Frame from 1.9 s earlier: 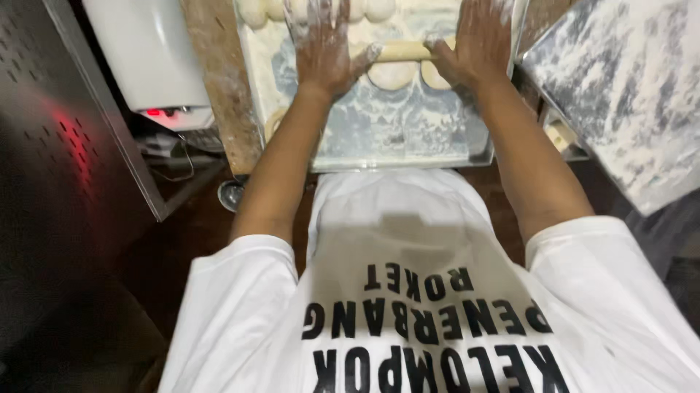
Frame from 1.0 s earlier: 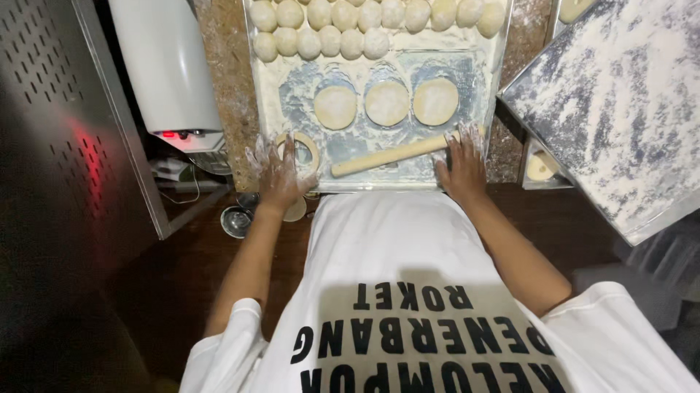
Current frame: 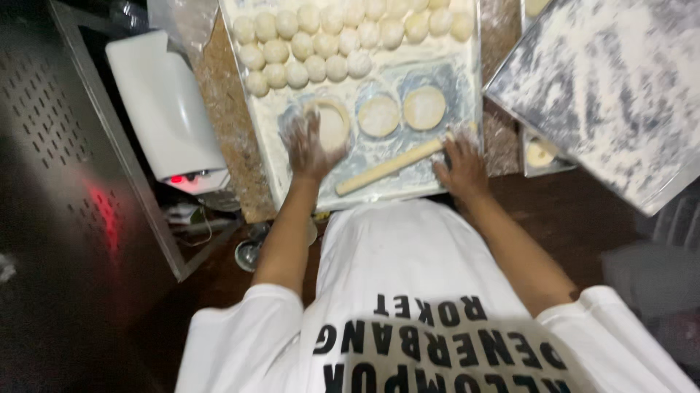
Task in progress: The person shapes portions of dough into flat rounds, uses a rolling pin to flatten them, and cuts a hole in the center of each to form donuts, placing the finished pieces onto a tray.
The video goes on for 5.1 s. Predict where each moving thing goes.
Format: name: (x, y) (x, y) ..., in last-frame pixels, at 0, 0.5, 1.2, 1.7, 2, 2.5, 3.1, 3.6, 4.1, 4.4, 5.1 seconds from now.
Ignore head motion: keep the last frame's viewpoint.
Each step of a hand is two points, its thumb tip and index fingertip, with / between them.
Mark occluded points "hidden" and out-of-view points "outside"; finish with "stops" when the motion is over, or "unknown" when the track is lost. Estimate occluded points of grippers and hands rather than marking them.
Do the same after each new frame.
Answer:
beige shaping ring: (325, 124) (312, 152) (302, 122) (298, 147) (295, 145) (284, 101) (316, 133) (312, 95) (308, 112) (398, 90) (391, 105)
flat dough round: (329, 128) (323, 149) (325, 120) (322, 149) (326, 146) (306, 98) (337, 141) (320, 99) (306, 124) (316, 108) (316, 108)
flat dough round: (378, 116) (378, 116) (378, 116) (378, 116) (378, 116) (378, 116) (378, 116) (378, 116) (378, 116) (395, 107) (383, 131)
left hand: (346, 147)/(306, 112) (345, 159)/(312, 123) (348, 144)/(318, 110) (346, 161)/(314, 131) (349, 154)/(316, 127) (352, 138)/(311, 114) (353, 150)/(318, 124) (348, 139)/(307, 114) (339, 130)/(287, 111) (399, 146)/(384, 108) (387, 152)/(375, 105)
right hand: (433, 162)/(442, 140) (436, 154)/(447, 133) (401, 84)/(389, 68) (397, 97)/(386, 78) (386, 82)/(389, 76) (403, 57)/(407, 42) (450, 155)/(462, 134) (443, 160)/(458, 136) stops

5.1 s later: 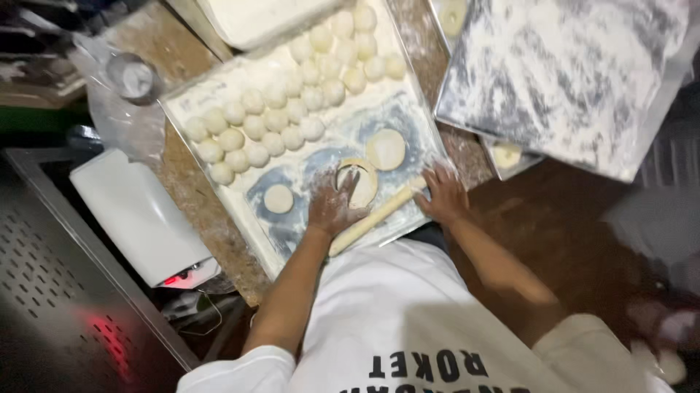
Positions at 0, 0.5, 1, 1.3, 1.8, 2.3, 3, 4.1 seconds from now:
beige shaping ring: (353, 182) (354, 177) (325, 152) (351, 183) (361, 168) (334, 164) (398, 153) (383, 133)
flat dough round: (359, 188) (367, 173) (335, 142) (363, 181) (382, 166) (359, 152) (378, 135) (378, 135)
flat dough round: (385, 148) (385, 148) (385, 148) (385, 148) (385, 148) (385, 148) (398, 153) (380, 131)
left hand: (369, 202)/(345, 163) (371, 206)/(338, 168) (365, 190)/(327, 159) (366, 196)/(337, 161) (375, 198)/(347, 160) (367, 195)/(331, 165) (415, 179)/(394, 152) (415, 164)/(379, 135)
right hand: (421, 190)/(431, 165) (417, 201)/(425, 179) (421, 189)/(431, 165) (421, 186)/(431, 162) (422, 191)/(431, 170) (420, 199)/(430, 178) (419, 191)/(430, 170) (418, 198)/(432, 172)

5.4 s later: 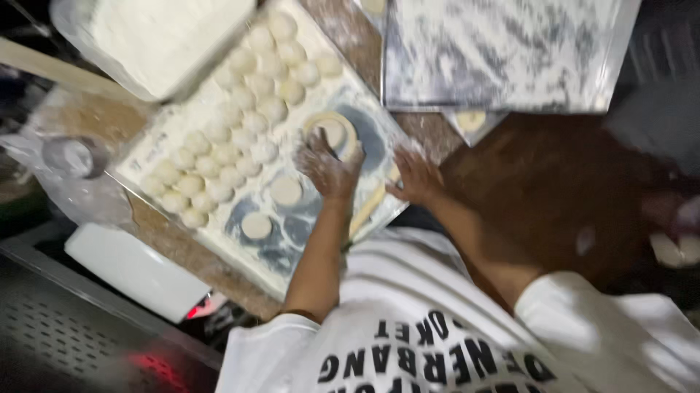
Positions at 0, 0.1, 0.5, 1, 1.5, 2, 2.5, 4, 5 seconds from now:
beige shaping ring: (329, 138) (362, 163) (343, 152) (358, 180) (351, 143) (291, 202) (301, 186) (266, 221) (277, 267)
flat dough round: (257, 226) (257, 226) (257, 226) (257, 226) (257, 226) (257, 226) (257, 226) (261, 237) (291, 213)
flat dough round: (287, 191) (287, 191) (287, 191) (287, 191) (287, 191) (276, 217) (288, 202) (321, 177) (321, 177)
flat dough round: (329, 134) (370, 172) (345, 156) (367, 187) (354, 141) (346, 144) stops
small metal hole cutter: hidden hidden hidden hidden hidden hidden hidden (382, 213) (294, 241)
left hand: (375, 170)/(336, 143) (375, 175)/(336, 149) (375, 169)/(332, 143) (375, 187)/(340, 156) (383, 175)/(349, 144) (323, 210)/(275, 204) (345, 209)/(306, 190) (295, 229)/(242, 227) (291, 246)/(291, 233)
right hand: (386, 194)/(396, 164) (387, 191)/(397, 159) (386, 192)/(392, 163) (386, 194)/(392, 170) (390, 197)/(394, 171) (393, 193)/(397, 167) (398, 196)/(403, 172) (377, 223)/(374, 210) (333, 222)/(337, 197)

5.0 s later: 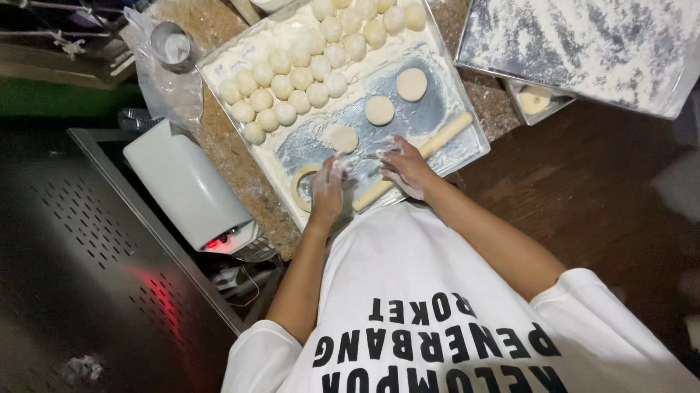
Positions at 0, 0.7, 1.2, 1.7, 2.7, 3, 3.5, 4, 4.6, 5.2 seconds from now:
flat dough round: (380, 110) (380, 110) (380, 110) (380, 110) (380, 110) (380, 110) (380, 110) (380, 110) (382, 114) (362, 142)
flat dough round: (411, 84) (411, 84) (411, 84) (411, 84) (411, 84) (411, 84) (411, 84) (415, 85) (411, 107) (389, 118)
small metal hole cutter: (340, 164) (340, 146) (345, 142) (341, 136) (385, 109) (395, 90) (421, 85) (400, 133) hidden hidden
left hand: (338, 166)/(338, 158) (340, 146)/(343, 144) (344, 140)/(347, 138) (345, 134)/(351, 133) (387, 108)/(389, 110) (398, 87)/(405, 86) (422, 80)/(424, 81) (406, 123)/(407, 125) (382, 119)/(370, 102) (366, 138)/(345, 133)
right hand: (381, 154)/(389, 137) (380, 147)/(384, 130) (397, 157)/(394, 146) (420, 144)/(423, 134) (427, 143)/(428, 128) (423, 145)/(426, 128) (422, 145)/(426, 131) (419, 93)/(433, 75) (419, 102)/(409, 91) (403, 105)/(388, 97)

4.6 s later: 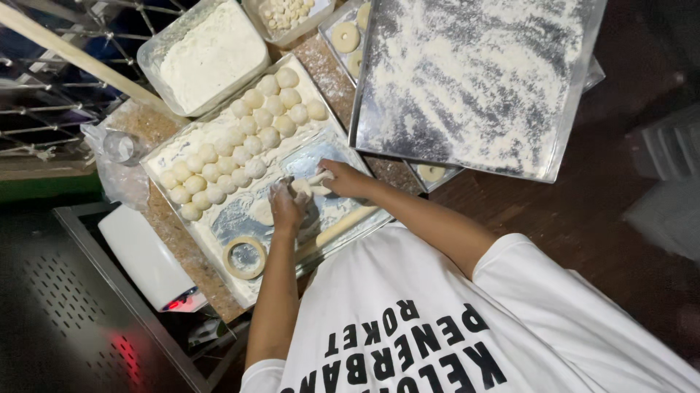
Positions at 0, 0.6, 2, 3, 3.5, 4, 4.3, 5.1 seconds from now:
flat dough round: (301, 189) (277, 217) (280, 214) (448, 56) outside outside stops
flat dough round: (320, 183) (311, 190) outside stops
left hand: (302, 193)/(290, 180) (278, 215)/(263, 210) (270, 216)/(273, 211) (316, 130)/(323, 121) (299, 163)/(306, 152) (292, 165)/(300, 155) (256, 196)/(255, 188) (264, 220)/(245, 208)
right hand: (323, 181)/(317, 170) (319, 179)/(308, 173) outside (469, 44)/(452, 41) outside outside (532, 7)/outside (341, 196)/(330, 182)

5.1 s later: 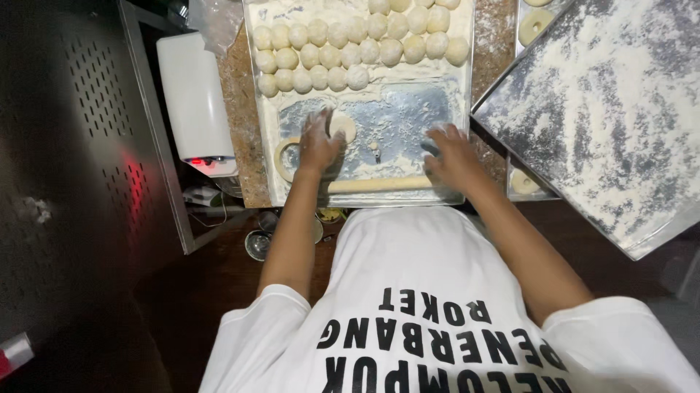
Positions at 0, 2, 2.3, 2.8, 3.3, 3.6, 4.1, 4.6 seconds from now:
flat dough round: (341, 129) (313, 141) (414, 112) outside outside outside stops
left hand: (340, 134)/(328, 111) (301, 138)/(307, 129) (385, 116)/(390, 97) (507, 111)/(498, 83) (462, 116)/(444, 95) (466, 114)/(453, 94) (468, 114)/(455, 92) (457, 116)/(441, 99)
right hand: (435, 157)/(433, 136) outside (497, 29)/(491, 15) outside outside outside outside outside

